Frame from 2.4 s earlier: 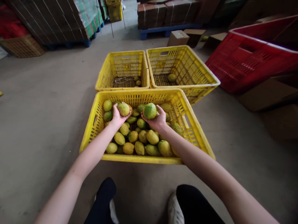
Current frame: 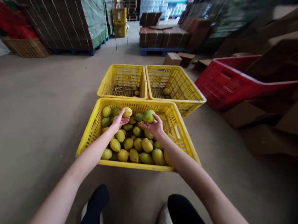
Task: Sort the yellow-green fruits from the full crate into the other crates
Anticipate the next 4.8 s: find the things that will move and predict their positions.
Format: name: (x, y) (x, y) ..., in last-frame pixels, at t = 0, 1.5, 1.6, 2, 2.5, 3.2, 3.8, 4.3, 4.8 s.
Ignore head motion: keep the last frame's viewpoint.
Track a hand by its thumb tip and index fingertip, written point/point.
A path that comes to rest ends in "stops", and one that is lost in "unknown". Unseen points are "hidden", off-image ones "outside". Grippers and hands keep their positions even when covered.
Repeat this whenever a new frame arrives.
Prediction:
small yellow lemon: (127, 113) (132, 86) (132, 86) (124, 87) (116, 88) stops
large green lemon: (149, 116) (148, 122) (147, 122) (141, 131) (163, 86) hidden hidden (157, 85) (157, 85)
large bumpy yellow lemon: hidden hidden hidden hidden (141, 125) (140, 125) (143, 106) (150, 103) (150, 106)
left hand: (123, 109)/(127, 114) (121, 85)/(126, 92) (120, 86)/(126, 92) (122, 132)/(123, 133) stops
right hand: (152, 114)/(148, 115) (149, 115)/(146, 118) (149, 115)/(146, 118) (139, 122)/(138, 126) (162, 93)/(161, 94) (139, 127)/(143, 123) (148, 101)/(143, 103) (154, 96)/(148, 97) (153, 101)/(151, 101)

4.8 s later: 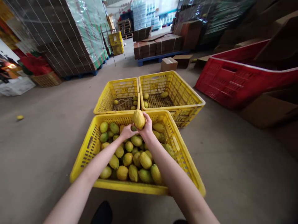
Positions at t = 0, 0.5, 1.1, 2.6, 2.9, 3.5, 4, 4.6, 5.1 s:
large bumpy yellow lemon: (139, 119) (134, 124) (136, 122) (138, 122) (138, 122) (130, 121) (121, 123) (113, 126) (114, 126)
pale green lemon: (134, 128) (123, 122) (126, 124) (115, 122) (117, 122) (119, 130) (119, 131) (136, 120) (138, 122)
left hand: (139, 132)/(135, 130) (117, 118)/(123, 122) (130, 127)/(125, 124) (107, 118)/(114, 118) (109, 119)/(117, 117) (113, 122)/(122, 119) (114, 121)/(120, 123) (107, 119)/(113, 119) (109, 120)/(115, 119)
right hand: (142, 113)/(140, 113) (138, 117)/(135, 119) (139, 115)/(136, 116) (143, 116)/(138, 117) (144, 114)/(137, 116) (124, 122)/(130, 115) (110, 139)/(116, 126) (137, 115)/(136, 116) (139, 116)/(137, 117)

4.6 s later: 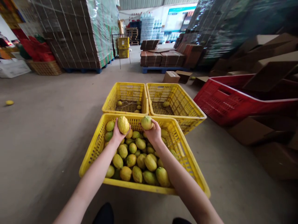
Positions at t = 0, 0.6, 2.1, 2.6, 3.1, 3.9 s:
large bumpy yellow lemon: (123, 125) (124, 126) (124, 125) (123, 127) (122, 132) (125, 124)
pale green lemon: (147, 123) (147, 125) (146, 127) (150, 130) (150, 132) (145, 126)
right hand: (151, 118)/(149, 119) (151, 120)/(148, 121) (150, 121)/(144, 122) stops

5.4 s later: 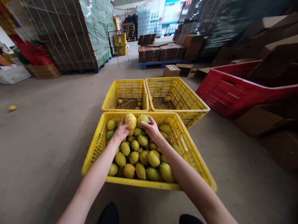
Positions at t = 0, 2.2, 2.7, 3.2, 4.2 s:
large bumpy yellow lemon: (130, 121) (153, 120) (145, 124) (139, 154) (156, 99)
pale green lemon: (143, 121) (138, 157) (130, 127) (125, 103) (125, 103)
left hand: (131, 122)/(129, 113) (136, 127)/(137, 127) (130, 125)/(130, 125) (126, 146)/(127, 146) (125, 151)/(125, 144)
right hand: (141, 122)/(144, 117) (158, 112)/(157, 113) (147, 116)/(147, 118) (128, 149)/(131, 144) (141, 138)/(140, 135)

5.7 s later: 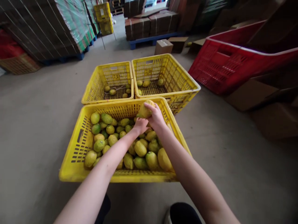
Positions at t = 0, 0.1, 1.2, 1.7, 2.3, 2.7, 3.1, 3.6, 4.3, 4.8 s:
orange-yellow lemon: (146, 110) (145, 109) (129, 112) (131, 116) (132, 116) (133, 113) (131, 115) (131, 115) (133, 115) (131, 110)
left hand: (150, 127)/(151, 122) (147, 124)/(147, 119) (121, 114)/(115, 107) (110, 107)/(121, 114) (109, 109)/(116, 111) (109, 112)/(116, 108) (107, 110)/(115, 109) (106, 111)/(114, 109) (112, 111)/(113, 112) (118, 116)/(109, 110)
right hand: (144, 103)/(147, 102) (142, 104)/(146, 101) (122, 115)/(125, 107) (132, 110)/(126, 113) (131, 108)/(128, 111) (137, 107)/(130, 107) (131, 108)/(129, 109) (133, 108)/(128, 109) (129, 111)/(136, 109) (126, 116)/(134, 106)

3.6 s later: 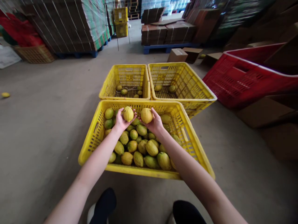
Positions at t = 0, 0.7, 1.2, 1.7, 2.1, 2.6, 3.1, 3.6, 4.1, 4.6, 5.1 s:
pale yellow-green lemon: (128, 114) (130, 113) (130, 110) (134, 109) (134, 113) (135, 110) (134, 110) (132, 110) (132, 112) (134, 111) (135, 112)
left hand: (123, 108)/(131, 106) (129, 108)/(129, 110) (135, 114)/(127, 107) (133, 108)/(130, 107) (141, 115)/(139, 109) (134, 109)/(131, 109) (135, 110)/(131, 109) (132, 117)/(130, 109) (138, 112)/(132, 108) (133, 107)/(132, 109) (130, 108)/(132, 109)
right hand: (150, 108)/(145, 109) (146, 111)/(152, 110) (144, 115)/(153, 106) (146, 111)/(151, 109) (143, 114)/(143, 110) (148, 109)/(147, 109) (148, 111)/(148, 109) (146, 111)/(146, 109) (143, 113)/(144, 110) (148, 110)/(145, 111) (151, 108)/(145, 110)

